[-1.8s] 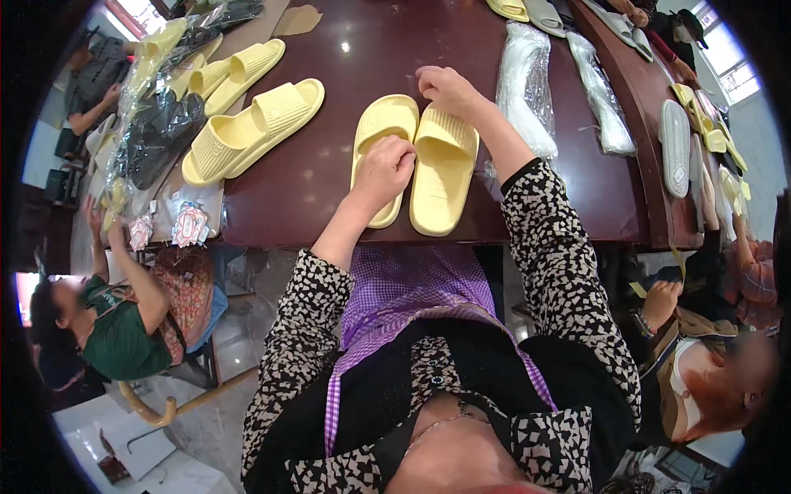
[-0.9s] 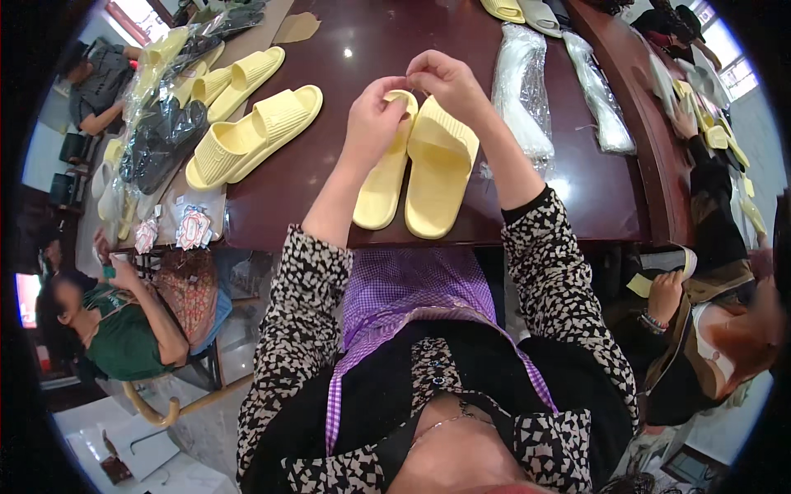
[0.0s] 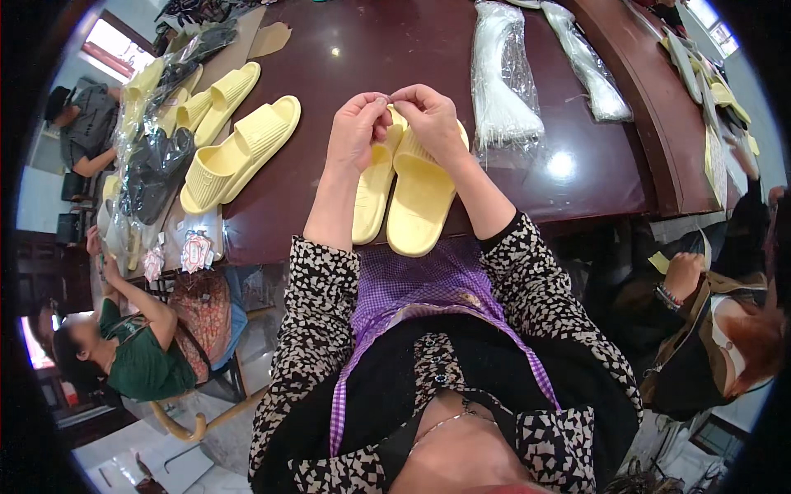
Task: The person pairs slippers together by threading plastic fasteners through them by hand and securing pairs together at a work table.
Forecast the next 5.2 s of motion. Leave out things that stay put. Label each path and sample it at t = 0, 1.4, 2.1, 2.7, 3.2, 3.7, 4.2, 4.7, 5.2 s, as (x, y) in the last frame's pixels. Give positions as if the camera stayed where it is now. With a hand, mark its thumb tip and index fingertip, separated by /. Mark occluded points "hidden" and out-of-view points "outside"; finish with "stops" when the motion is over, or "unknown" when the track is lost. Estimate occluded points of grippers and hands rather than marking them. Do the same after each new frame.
yellow slipper: (376, 183) (361, 174) (528, 63) (664, 37) (664, 37) hidden hidden hidden hidden
yellow slipper: (421, 189) (398, 177) (552, 64) (693, 91) (693, 91) hidden hidden hidden hidden
yellow slipper: (214, 174) (214, 174) (226, 166) (290, 146) (305, 157) (285, 169) (310, 142) (312, 150) (312, 150)
yellow slipper: (260, 138) (260, 138) (285, 127) (384, 109) (396, 159) (416, 153) (371, 147) stops
left hand: (382, 99)/(387, 101) (263, 152)/(250, 144) (270, 151)/(270, 141) (374, 157)/(371, 140) (320, 181)/(332, 177) (260, 176)/(259, 163) (307, 172)/(296, 154) (447, 170)/(454, 156) (465, 160)/(469, 155)
right hand: (398, 103)/(394, 99) (402, 184)/(395, 154) (568, 67)/(568, 65) (437, 110)/(432, 108) (436, 181)/(437, 162) (475, 102)/(469, 85) (478, 143)/(485, 140) (483, 173)/(489, 175) (514, 186)/(511, 199)

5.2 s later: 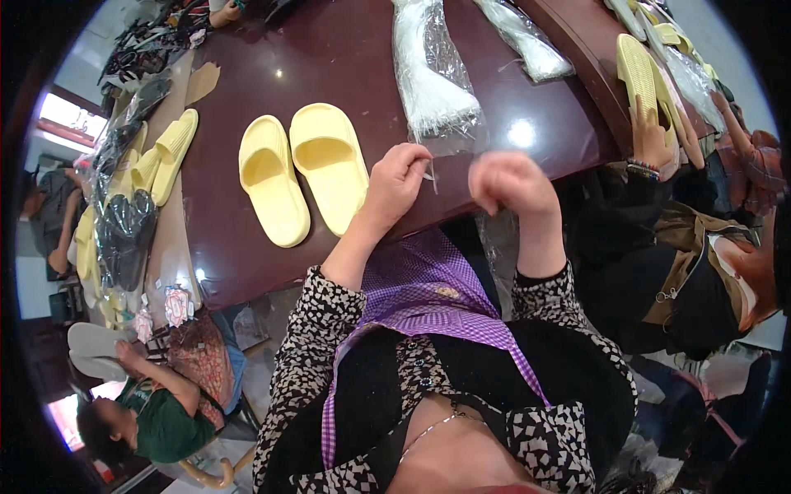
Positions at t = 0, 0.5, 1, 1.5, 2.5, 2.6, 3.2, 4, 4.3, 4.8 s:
yellow slipper: (273, 180) (273, 180) (273, 180) (273, 180) (271, 174) (277, 179) (301, 192) (301, 193) (303, 194) (291, 198)
yellow slipper: (330, 165) (330, 165) (330, 165) (330, 165) (322, 168) (318, 169) (326, 174) (285, 213) stops
clear plastic fastener: (433, 170) (385, 202) (315, 276) (345, 243) (303, 173) (305, 166) (332, 176) (326, 83) (279, 130) (280, 116)
left hand: (424, 162)/(427, 156) (356, 237)/(361, 234) (246, 285)/(250, 278) (336, 260)/(342, 255) (285, 175)/(283, 173) (293, 173)/(292, 172) (324, 187)/(322, 187) (321, 182)/(318, 182) (324, 182)/(322, 179) (305, 188)/(303, 180)
right hand: (477, 180)/(476, 192) (441, 117)/(425, 101) (424, 112)/(408, 97) (369, 219)/(355, 220) (330, 157)/(331, 155) (337, 154)/(333, 153) (363, 159)/(353, 148) (343, 85)/(348, 83) (295, 127)/(298, 124) (294, 120)/(294, 120)

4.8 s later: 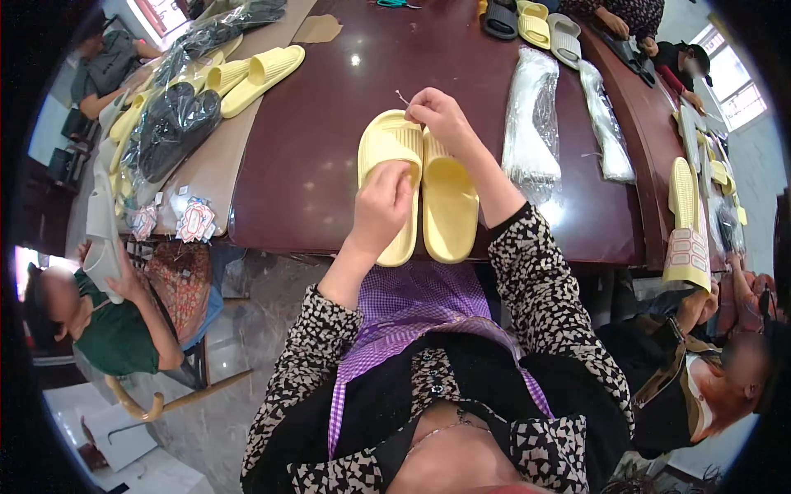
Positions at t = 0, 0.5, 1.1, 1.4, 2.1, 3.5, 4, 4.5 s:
yellow slipper: (389, 175) (403, 207) (402, 211) (401, 213) (400, 214) (383, 209) (426, 186) (657, 125)
yellow slipper: (449, 198) (486, 221) (484, 217) (477, 215) (474, 213) (440, 205) (505, 187) (692, 173)
light grey slipper: hidden (225, 127) (225, 127) (225, 127) (225, 127) (225, 127) (234, 134) (321, 117)
light grey slipper: hidden (281, 114) (281, 114) (281, 114) (281, 114) (281, 114) (289, 120) (397, 123)
clear plastic fastener: (403, 99) (424, 112) (417, 121) (415, 124) (416, 129) (412, 143) (458, 118) hidden
left hand: (405, 173)/(406, 165) (417, 116)/(418, 114) (403, 120)/(406, 121) (403, 127)/(406, 127) (408, 131)/(408, 131) (268, 124)/(261, 115) (273, 132)/(272, 123) (371, 146)/(367, 131)
right hand: (411, 109)/(410, 109) (422, 129)/(421, 128) (426, 128)/(425, 124) (426, 130)/(422, 124) (427, 134)/(424, 131) (425, 219)/(422, 200) (462, 188)/(463, 181) (643, 127)/(647, 117)

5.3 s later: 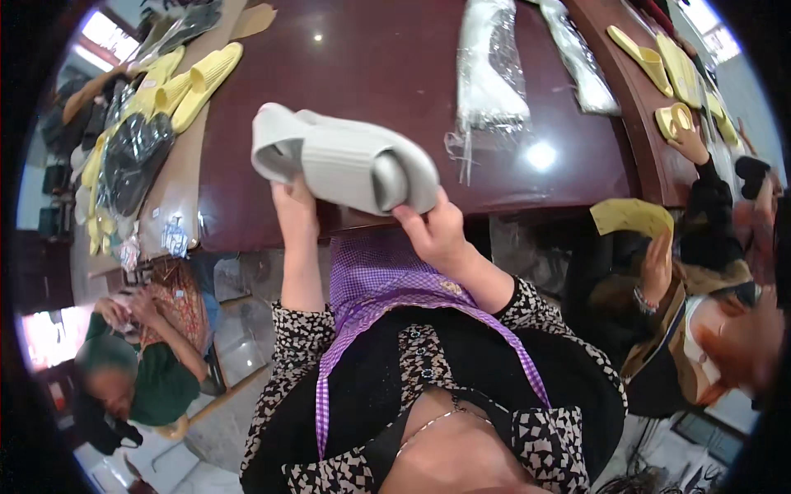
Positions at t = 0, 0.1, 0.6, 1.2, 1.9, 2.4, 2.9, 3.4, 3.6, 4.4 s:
light grey slipper: (282, 143) (275, 141) (328, 133) stops
light grey slipper: (361, 167) (366, 167) (404, 145) stops
clear plastic fastener: hidden hidden hidden hidden (470, 164) (469, 159) (487, 169) (473, 162) (459, 166) hidden
left hand: (304, 165)/(289, 151) (288, 167)/(270, 148) (286, 124)/(260, 94) (439, 202)/(443, 184) (459, 192)/(464, 178) (458, 190)/(463, 177) (480, 158)/(484, 148) (471, 152)/(473, 151) (444, 165)/(447, 165) (386, 223)/(393, 221)
right hand: (407, 198)/(414, 182) (409, 204)/(419, 182) (466, 53)/(465, 46) (475, 171)/(485, 171) (475, 162)/(480, 164) (477, 152)/(481, 157) (491, 183)/(491, 195) (509, 134)/(502, 130) (495, 119)/(486, 102) (401, 211)/(382, 205)

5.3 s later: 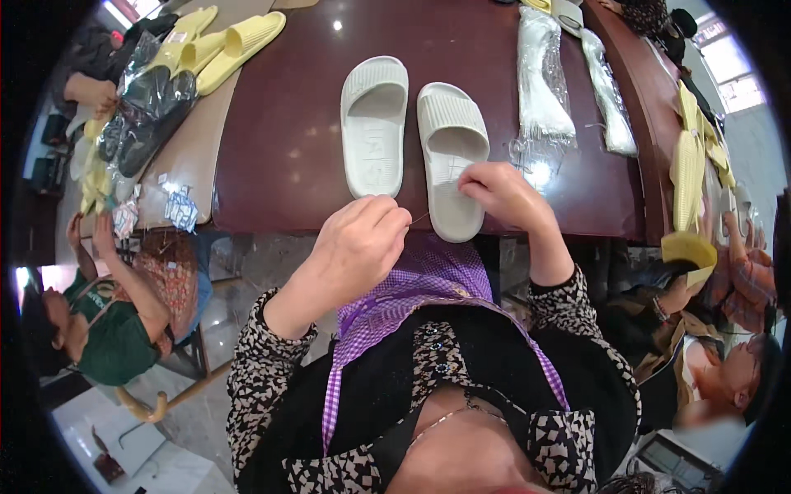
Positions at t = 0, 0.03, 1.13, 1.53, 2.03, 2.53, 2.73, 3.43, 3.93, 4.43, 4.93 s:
light grey slipper: (374, 126) (374, 126) (379, 109) (376, 116) (376, 117) (381, 129) (386, 130) (393, 144) (405, 153) stops
light grey slipper: (452, 157) (452, 157) (452, 157) (452, 157) (452, 157) (452, 157) (452, 157) (465, 160) stops
clear plastic fastener: (423, 216) (424, 215) (477, 87) (463, 92) (470, 85) (450, 70) (418, 63) (433, 67) (456, 77) (448, 76) (446, 73)
left hand: (402, 226)/(402, 220) (404, 222)/(404, 216) (416, 149)/(413, 147) (408, 137)/(407, 133) (407, 136)/(406, 131) (411, 134)/(406, 130) (416, 136)/(410, 132) (422, 68)/(426, 55) (448, 80)/(449, 82) (444, 75)/(445, 78) (444, 73)/(443, 73)
right hand: (472, 187)/(468, 184) (469, 182)/(466, 180) (466, 90)/(475, 96) (463, 94)/(469, 96) (484, 61)/(474, 70) (460, 39)/(448, 41) (423, 54)/(415, 49) (444, 71)/(441, 67) (474, 75)/(467, 70) (457, 79)/(454, 76) (457, 80)/(454, 76)

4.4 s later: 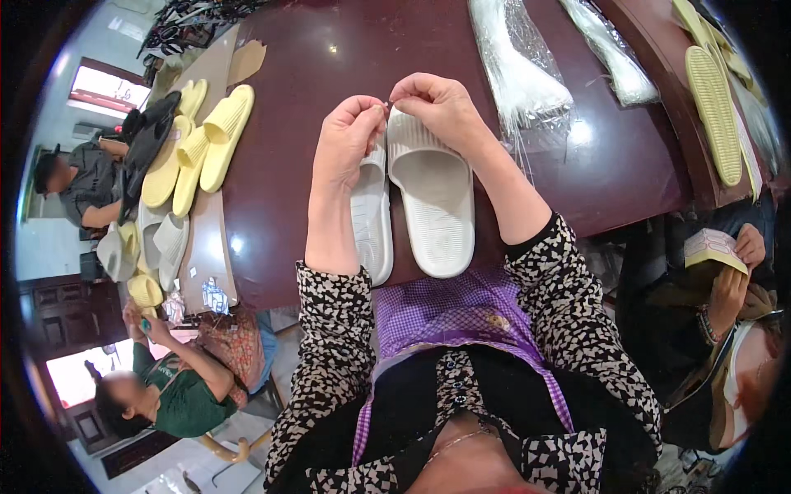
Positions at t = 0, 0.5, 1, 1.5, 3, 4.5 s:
light grey slipper: (372, 207) (372, 208) (373, 210) (374, 213) (389, 172) (660, 52)
light grey slipper: (431, 191) (429, 197) (429, 199) (430, 200) (457, 188) (701, 88)
pair of yellow slippers: (211, 148) (211, 148) (211, 148) (211, 148) (347, 92) (627, 56)
left hand: (380, 106)/(384, 107) (378, 104)/(378, 104) (377, 107)/(377, 107) (380, 110)/(381, 111) (297, 155)/(276, 148) (597, 135)/(584, 102)
right hand: (399, 102)/(395, 100) (396, 105)/(394, 100) (396, 107)/(394, 102) (397, 107)/(394, 101) (418, 161)/(417, 146) (678, 80)/(676, 69)

